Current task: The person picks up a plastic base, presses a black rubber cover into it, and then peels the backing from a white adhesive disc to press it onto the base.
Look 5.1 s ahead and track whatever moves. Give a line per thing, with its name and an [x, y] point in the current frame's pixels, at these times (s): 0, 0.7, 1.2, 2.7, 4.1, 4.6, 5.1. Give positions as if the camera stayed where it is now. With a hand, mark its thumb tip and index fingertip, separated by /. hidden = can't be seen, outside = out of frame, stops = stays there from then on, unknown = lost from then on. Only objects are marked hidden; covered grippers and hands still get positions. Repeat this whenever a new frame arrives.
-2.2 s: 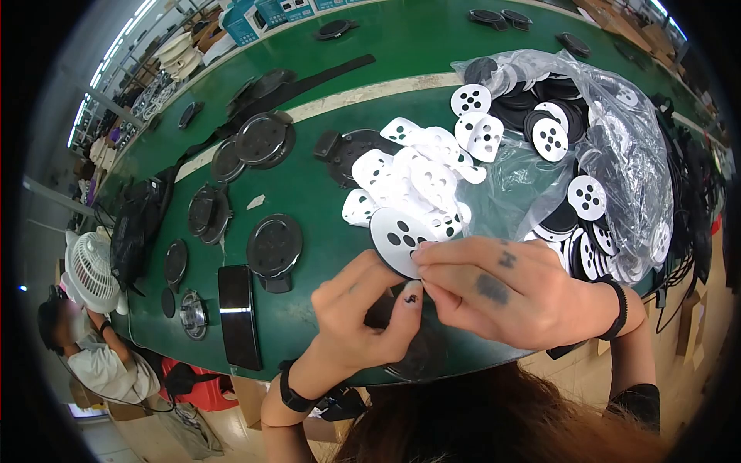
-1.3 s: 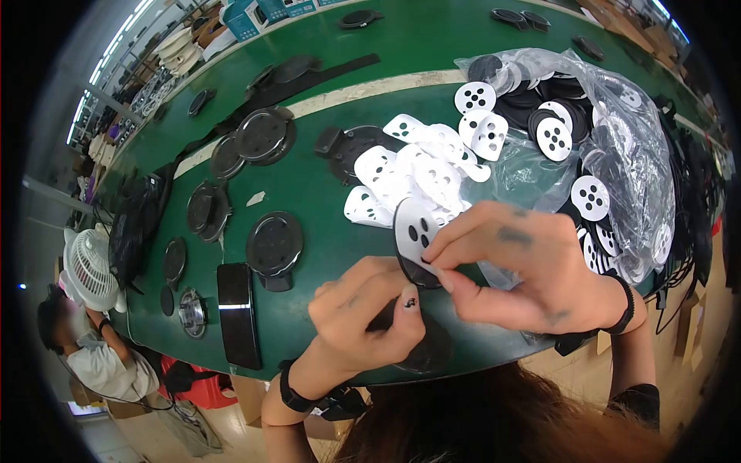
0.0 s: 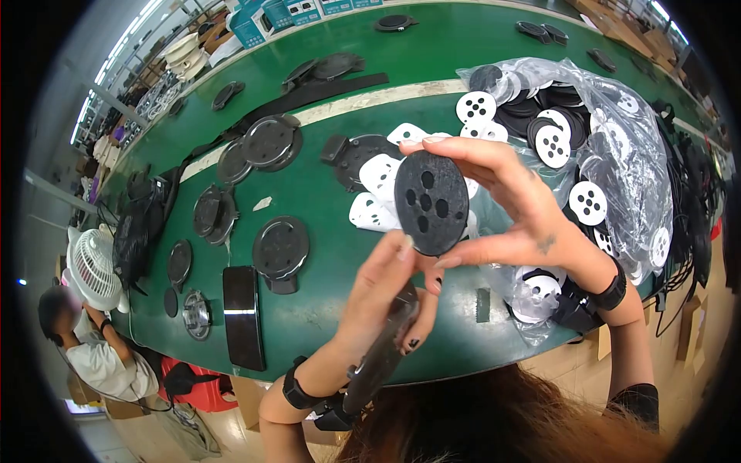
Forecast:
smoky translucent plastic base: [382, 350] [398, 257] [384, 181] [406, 213] [401, 239] stops
black rubber cover: [432, 203] [476, 151] [471, 144] [452, 182] [433, 211] [437, 215] [440, 217]
left hand: [395, 242]/[418, 255] [341, 221]/[381, 214] [345, 223]/[351, 188] [412, 284]/[372, 201] [426, 285]/[393, 205] [421, 282]/[393, 207] [423, 278]/[391, 207]
right hand: [452, 268]/[430, 145] [486, 203]/[467, 100] [488, 164]/[475, 107] [473, 200]/[457, 151] [448, 220]/[443, 192] [451, 210]/[442, 196] [452, 208]/[439, 198]

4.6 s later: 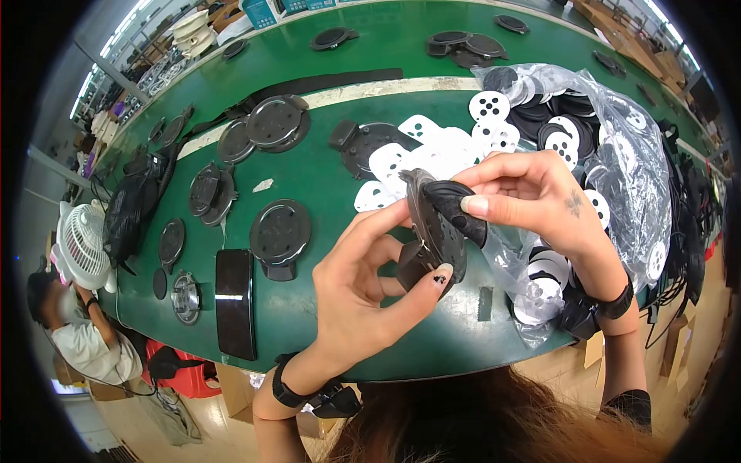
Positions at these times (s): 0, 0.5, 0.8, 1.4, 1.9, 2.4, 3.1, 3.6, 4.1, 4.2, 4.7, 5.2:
smoky translucent plastic base: [434, 229] [434, 232] [433, 234] [433, 231] [444, 206] [414, 189] [479, 214] outside stops
black rubber cover: [456, 208] [458, 210] [460, 212] [452, 208] [457, 196] [416, 190] [466, 208] hidden hidden hidden hidden hidden
smoky translucent plastic base: [280, 233] [280, 233] [280, 233] [280, 233] [280, 233] [280, 233] [280, 233] [291, 229] [348, 215] [357, 210] [424, 227] [427, 205]
black rubber cover: hidden hidden hidden hidden hidden hidden hidden hidden [558, 156] [559, 157] [493, 195] [479, 172]
white backing paper disc: [562, 149] [562, 149] [562, 149] [562, 149] [562, 149] [562, 149] [562, 149] [562, 149] [557, 155] [558, 157] [491, 195] [477, 172]
left hand: [437, 276]/[413, 196] [438, 272]/[411, 195] [440, 273]/[413, 198] [440, 270]/[413, 197] [433, 264]/[406, 179] [401, 225]/[382, 170] [373, 211]/[385, 178] [301, 225]/[267, 199] [333, 194]/[319, 194] [333, 192]/[322, 190] [397, 251]/[384, 171] [402, 221]/[368, 155]
right hand: [473, 204]/[461, 189] [473, 202]/[457, 191] [474, 201]/[459, 195] [466, 213]/[459, 191] [456, 249]/[465, 158] [456, 260]/[458, 181] [492, 179]/[508, 202] [542, 113]/[558, 135] [555, 161]/[566, 128] [557, 155]/[566, 129] [501, 175]/[492, 178] [499, 147]/[487, 153]

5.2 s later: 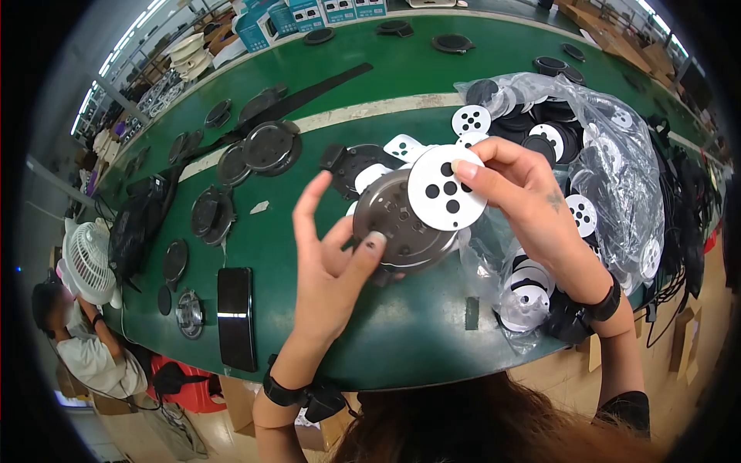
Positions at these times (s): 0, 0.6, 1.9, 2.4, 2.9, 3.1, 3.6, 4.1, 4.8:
smoky translucent plastic base: [402, 222] [423, 271] [407, 267] [415, 277] [414, 277] [412, 281] [429, 334] [415, 281] [395, 221]
black rubber cover: [447, 189] [423, 222] [415, 218] [413, 240] [406, 213] [409, 212] [416, 228] [458, 181] [442, 198]
white backing paper disc: [447, 189] [423, 222] [414, 214] [417, 212] [437, 133] hidden hidden hidden hidden
left hand: [378, 239]/[348, 179] [404, 261]/[409, 251] [393, 270]/[401, 254] [395, 260]/[389, 257] [367, 247]/[381, 246] [366, 234]/[398, 238] [397, 260]/[421, 299] [358, 237]/[384, 226] [366, 258]/[341, 199]
right hand: [464, 164]/[456, 170] [443, 233]/[440, 200] [452, 240]/[450, 230] [453, 238]/[453, 225] [468, 160]/[464, 141] [455, 200]/[449, 174] [438, 278]/[419, 182] [473, 221]/[435, 149] [457, 192]/[438, 174]

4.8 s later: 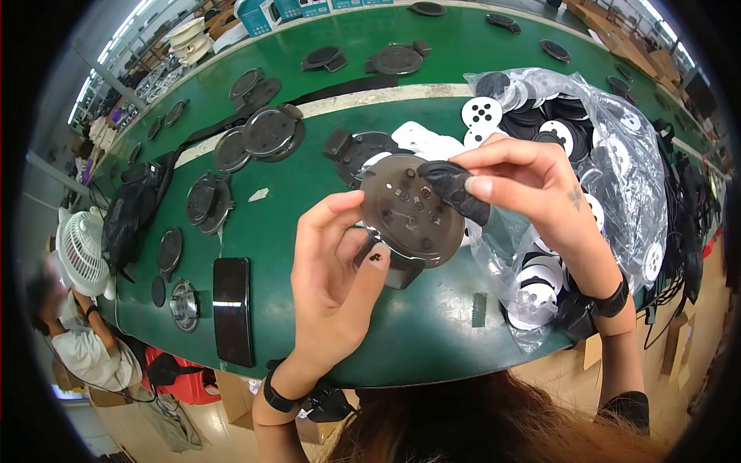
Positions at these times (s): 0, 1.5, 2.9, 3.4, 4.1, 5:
smoky translucent plastic base: [412, 213] [427, 229] [452, 46] stops
black rubber cover: [455, 190] [431, 234] [452, 42] stops
smoky translucent plastic base: [271, 132] [271, 132] [269, 144] [295, 177] [310, 210] [312, 205]
smoky translucent plastic base: hidden hidden [287, 148] [311, 177] [328, 221] [342, 192]
black rubber cover: [546, 141] [546, 141] hidden [548, 159] [550, 158] [525, 148]
left hand: [379, 253]/[354, 187] [382, 249]/[336, 176] [299, 177]/[277, 144] [321, 192]/[279, 150] [306, 191]/[287, 179] [291, 181]/[267, 192]
right hand: [478, 186]/[458, 165] [453, 227]/[469, 139] [525, 167]/[534, 159] [532, 184]/[539, 160] [547, 163]/[557, 132] [523, 136]/[535, 128]

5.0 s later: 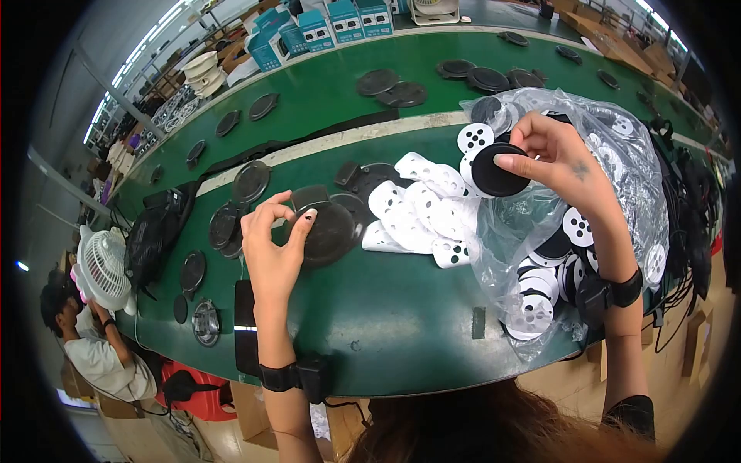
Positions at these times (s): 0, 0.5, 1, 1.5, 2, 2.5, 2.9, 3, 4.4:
smoky translucent plastic base: [322, 231] [342, 237] [431, 273] [406, 267] [378, 260] [376, 262] [378, 264] stops
black rubber cover: [500, 170] [468, 185] [429, 228] [403, 230] [411, 232] stops
left hand: [304, 211]/[283, 220] [315, 231]/[303, 195] [393, 263]/[414, 256] [383, 262]/[392, 264] [401, 271]/[397, 270] [405, 275]/[401, 271] [413, 280]/[408, 272] stops
right hand: [502, 159]/[514, 150] [491, 178]/[482, 159] [462, 218]/[453, 182] [449, 271]/[441, 253] [441, 278]/[439, 253] [437, 280]/[436, 260] [442, 279]/[442, 264] stops

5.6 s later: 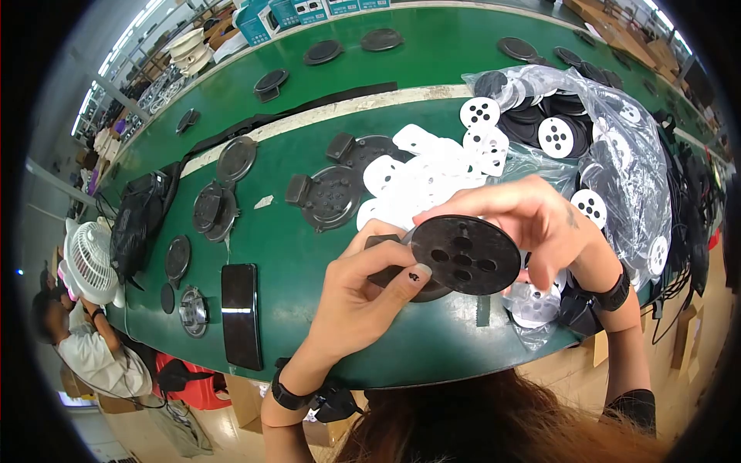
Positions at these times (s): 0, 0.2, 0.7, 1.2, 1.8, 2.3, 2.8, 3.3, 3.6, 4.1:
smoky translucent plastic base: [405, 269] [409, 268] [414, 236] [399, 218] [414, 213] [419, 222] [419, 223] [422, 214] [410, 204] [439, 254]
black rubber cover: [465, 255] [468, 276] [508, 213] [473, 201] [453, 204] [443, 202] [437, 202] [437, 203] [416, 205] [439, 255]
left hand: [424, 274]/[420, 270] [428, 279]/[427, 266] [354, 232]/[369, 203] [340, 232]/[353, 200] [385, 251]/[373, 229] [401, 261]/[387, 215] [406, 263]/[389, 208] [406, 263]/[386, 199] [376, 238]/[365, 183] [395, 252]/[391, 199]
right hand: [500, 281]/[435, 215] [522, 341]/[426, 244] [582, 270]/[451, 179] [506, 190]/[444, 175] [462, 199]/[466, 188] [452, 211]/[468, 192] [453, 217]/[468, 192] [436, 254]/[454, 176] [426, 295]/[441, 187] [465, 237]/[508, 250]

